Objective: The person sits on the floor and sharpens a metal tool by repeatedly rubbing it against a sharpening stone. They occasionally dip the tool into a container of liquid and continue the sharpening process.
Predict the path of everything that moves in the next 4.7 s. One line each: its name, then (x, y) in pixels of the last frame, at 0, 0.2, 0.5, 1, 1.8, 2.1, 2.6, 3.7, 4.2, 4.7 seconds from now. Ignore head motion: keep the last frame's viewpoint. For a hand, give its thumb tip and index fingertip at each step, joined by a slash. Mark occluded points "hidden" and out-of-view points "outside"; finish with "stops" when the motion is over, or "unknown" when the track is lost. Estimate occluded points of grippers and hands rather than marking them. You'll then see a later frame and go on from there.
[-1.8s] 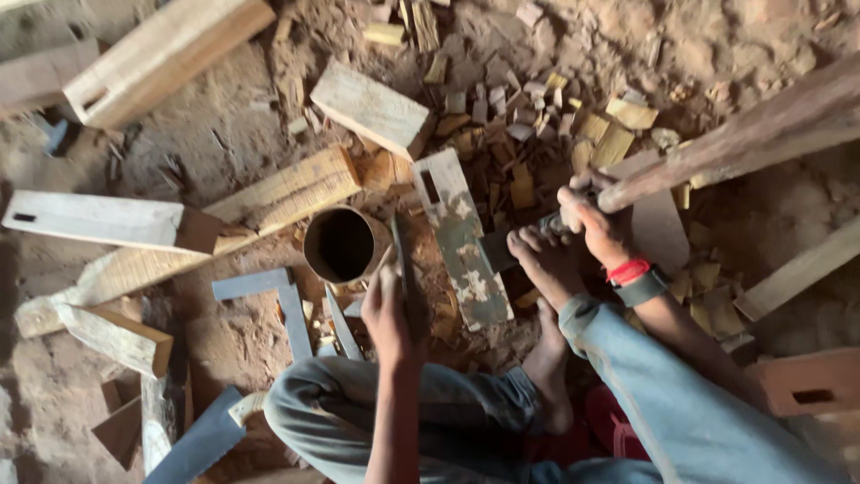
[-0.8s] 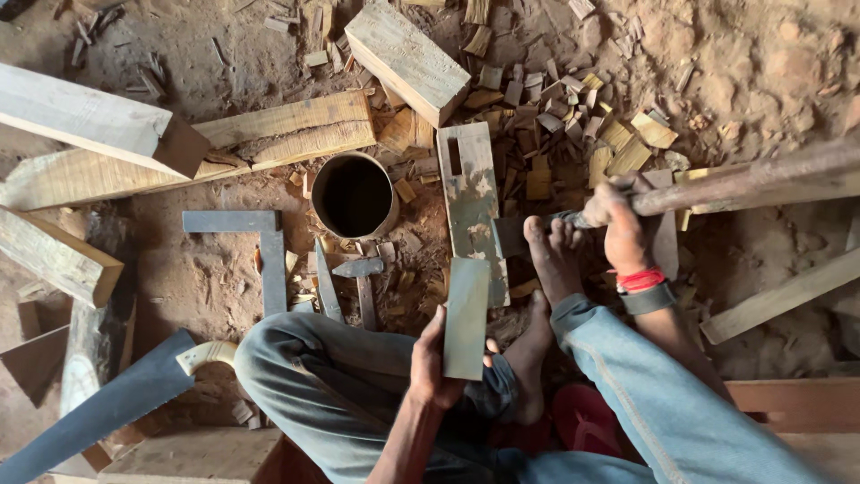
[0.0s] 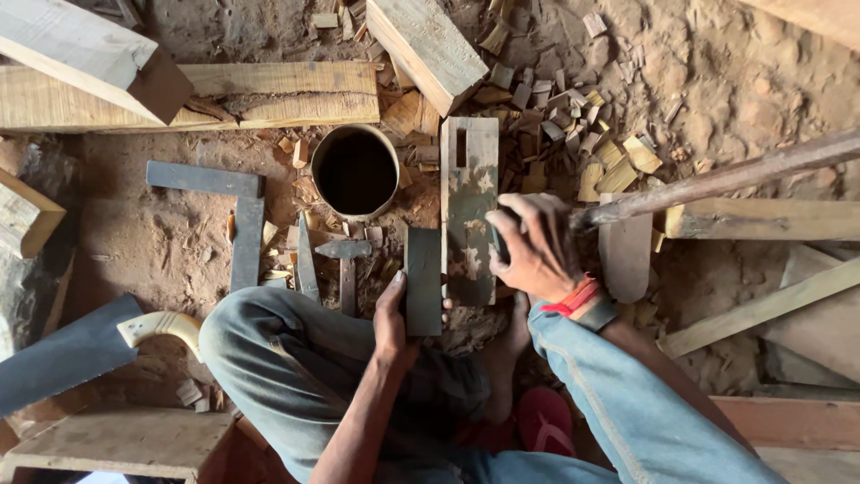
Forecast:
rectangular grey-green sharpening stone: (423, 281) (425, 280) (427, 280) (429, 279) (437, 273) (440, 281) (428, 276) (412, 288) stops
left hand: (400, 272)/(436, 274) (400, 272)/(432, 271) (402, 273)/(432, 268) (405, 270)/(435, 271) (418, 263)/(442, 263) (418, 268)/(442, 258) (409, 270)/(428, 262) (392, 284)/(408, 272) (392, 285)/(409, 272) (387, 290)/(403, 275)
right hand: (490, 245)/(491, 211) (497, 240)/(475, 206) (492, 234)/(479, 184) (486, 224)/(467, 178) (373, 173)/(378, 173) (358, 187)/(365, 187) (366, 167)/(375, 165) (503, 310)/(488, 254) (497, 294)/(482, 234) (515, 264)/(523, 239)

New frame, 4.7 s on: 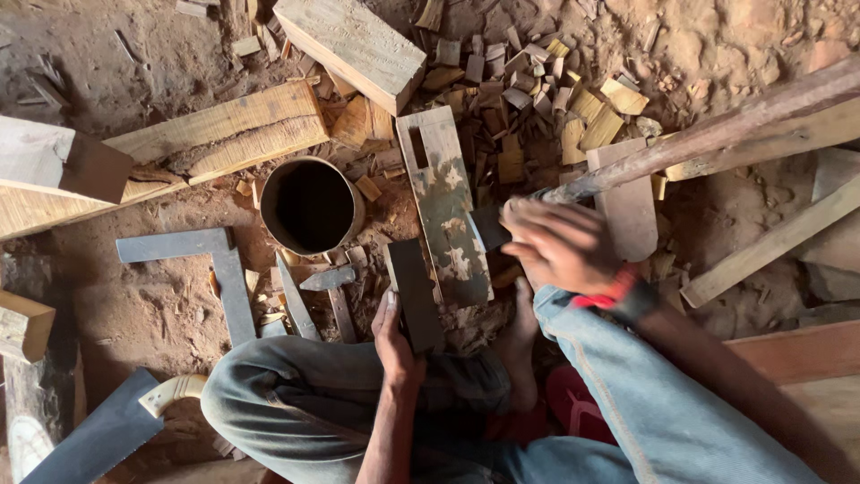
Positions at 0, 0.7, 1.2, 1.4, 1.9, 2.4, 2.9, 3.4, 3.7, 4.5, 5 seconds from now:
rectangular grey-green sharpening stone: (414, 296) (416, 304) (394, 301) (408, 298) (410, 290) (418, 289) (447, 289) (431, 264) (446, 291) (400, 258) (463, 268)
adze with long wooden handle: (658, 156) (662, 168) (632, 158) (608, 144) (594, 131) (577, 134) (575, 134) (576, 136) (581, 127) (651, 138) (647, 136)
left hand: (391, 299)/(404, 279) (389, 298)/(432, 287) (371, 302)/(395, 289) (383, 301)/(398, 282) (414, 306)/(402, 277) (432, 320)/(427, 287) (454, 315)/(452, 290) (438, 297)/(440, 265) (447, 302)/(443, 274) (403, 285)/(396, 259) (453, 293)/(465, 268)
right hand: (510, 247)/(514, 219) (575, 170)/(586, 191) (530, 176)/(552, 196) (525, 172)/(547, 192) (522, 155)/(547, 172) (515, 153)/(547, 180) (515, 156)/(545, 187) (515, 160)/(542, 187) (517, 155)/(542, 181) (560, 160)/(554, 156) (546, 163)/(554, 173)

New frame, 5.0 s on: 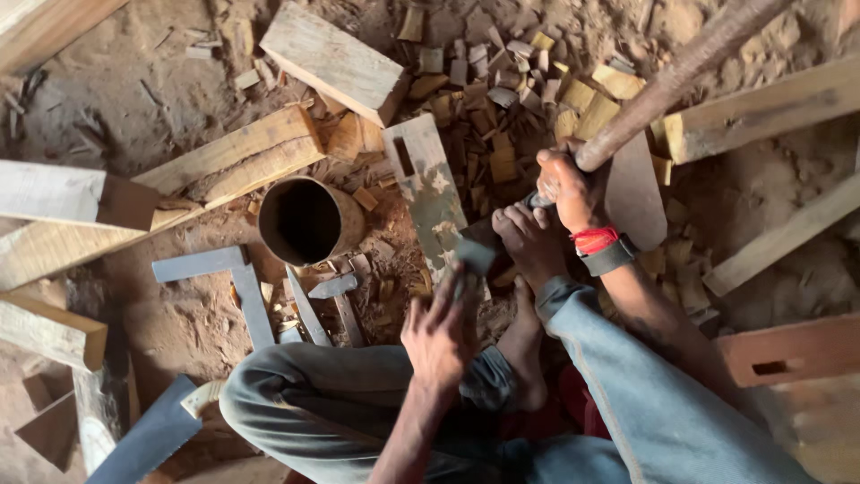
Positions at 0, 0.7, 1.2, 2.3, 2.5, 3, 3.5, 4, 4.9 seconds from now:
rectangular grey-green sharpening stone: (468, 269) (454, 273) (442, 265) (457, 281) (447, 235) (460, 278) (458, 280) (446, 237) (445, 232)
adze with long wooden handle: (625, 124) (612, 131) (606, 127) (610, 142) (606, 136) (605, 144) stops
left hand: (459, 294)/(470, 269) (447, 285)/(451, 256) (446, 289)/(446, 260) (450, 303)/(456, 274) (448, 279)/(459, 249) (455, 294)/(456, 259) (455, 297)/(459, 268) (444, 283)/(449, 251) (446, 273)/(454, 243)
right hand: (548, 156)/(558, 166) (536, 161)/(552, 170) (524, 165)/(541, 169) (540, 162)/(549, 177) (529, 165)/(548, 175) (534, 167)/(548, 172) (534, 171)/(548, 180) stops

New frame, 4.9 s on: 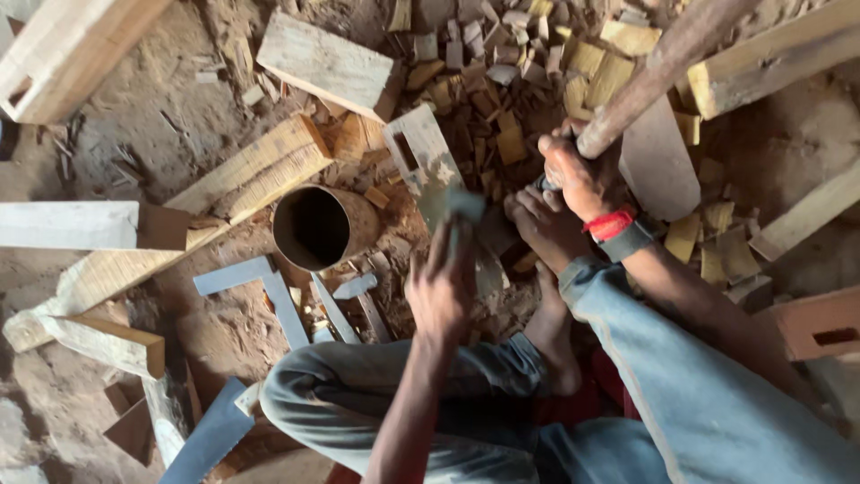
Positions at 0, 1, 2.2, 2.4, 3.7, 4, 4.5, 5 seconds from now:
rectangular grey-green sharpening stone: (461, 221) (480, 268) (482, 267) (466, 237) (481, 267) (461, 216) (484, 269) (483, 245)
adze with long wooden handle: (621, 112) (630, 115) (629, 110) (626, 108) (622, 109) (620, 104) (630, 103) (627, 95)
left hand: (467, 262)/(471, 231) (477, 291)/(480, 259) (473, 288)/(480, 256) (471, 271)/(478, 240) (478, 281)/(478, 248) (466, 260)/(467, 229) (476, 283)/(480, 250) (486, 281)/(488, 252)

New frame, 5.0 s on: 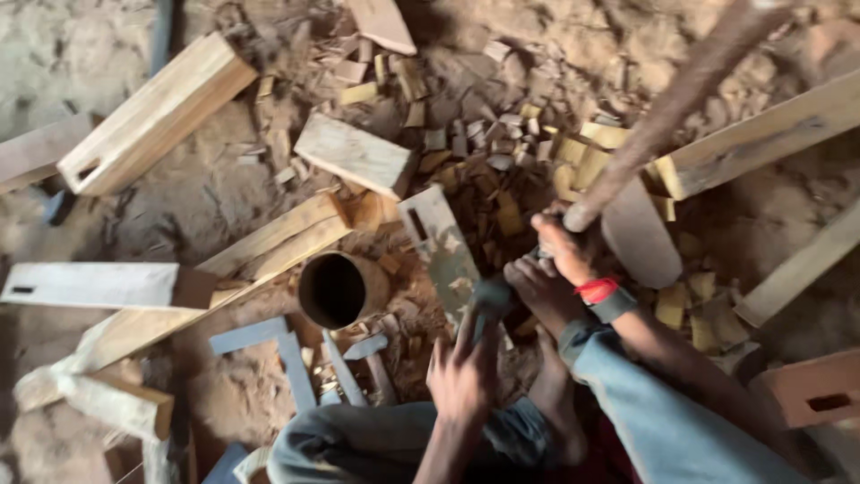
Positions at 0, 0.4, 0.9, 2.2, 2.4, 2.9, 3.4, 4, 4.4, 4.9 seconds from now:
rectangular grey-green sharpening stone: (486, 309) (491, 327) (475, 291) (477, 280) (494, 326) (468, 284) (471, 291) (484, 299) (486, 298) (469, 274)
adze with long wooden handle: (609, 179) (611, 181) (611, 179) (609, 166) stops
left hand: (490, 344)/(491, 316) (486, 343)/(487, 309) (481, 343)/(479, 302) (480, 338)/(484, 302) (497, 355)/(490, 320) (475, 338)/(478, 300) (479, 335)/(477, 292) (482, 331)/(484, 298) (485, 333)/(485, 292) (473, 326)/(482, 298)
right hand: (541, 214)/(553, 228) (542, 208)/(544, 227) (542, 218)/(559, 226) (537, 205)/(552, 222) (539, 201)/(551, 217) (546, 201)/(556, 214) (537, 204)/(554, 216) (542, 206)/(559, 219) (542, 208)/(562, 220) (543, 200)/(551, 210)

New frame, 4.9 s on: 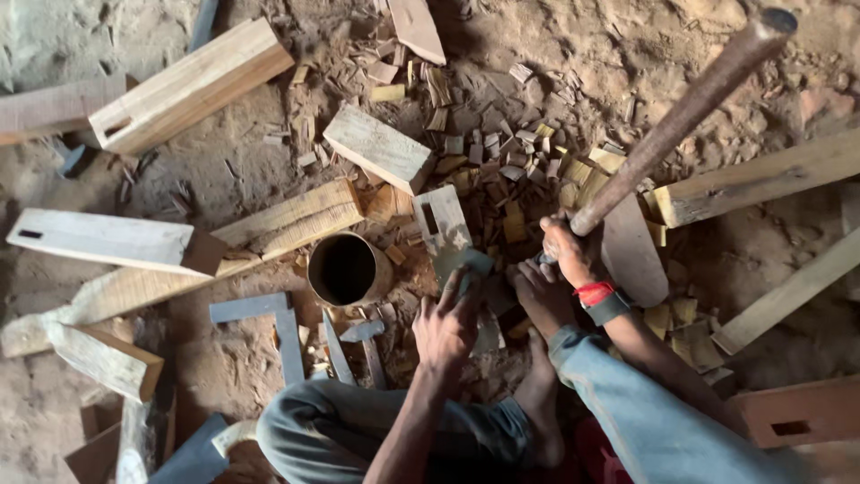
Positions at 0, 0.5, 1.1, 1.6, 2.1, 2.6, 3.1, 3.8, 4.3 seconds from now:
rectangular grey-green sharpening stone: (469, 277) (474, 309) (478, 314) (466, 281) (468, 302) (474, 338) (472, 311) (480, 334) (471, 307)
adze with long wooden handle: (614, 191) (614, 190) (618, 197) (609, 199) (601, 197) (585, 196) (598, 196) stops
left hand: (467, 327)/(478, 301) (469, 342)/(476, 305) (474, 339)/(478, 305) (462, 327)/(471, 301) (465, 342)/(473, 307) (464, 347)/(473, 317) (464, 353)/(470, 307) (470, 343)/(481, 315) (461, 335)/(468, 305)
right hand: (545, 218)/(551, 228) (544, 222)/(558, 230) (545, 223)/(559, 236) (538, 228)/(540, 240) (535, 228)/(548, 237) (526, 229)/(540, 241) (534, 226)/(544, 240) (542, 225)/(543, 234) (534, 230)/(546, 242)

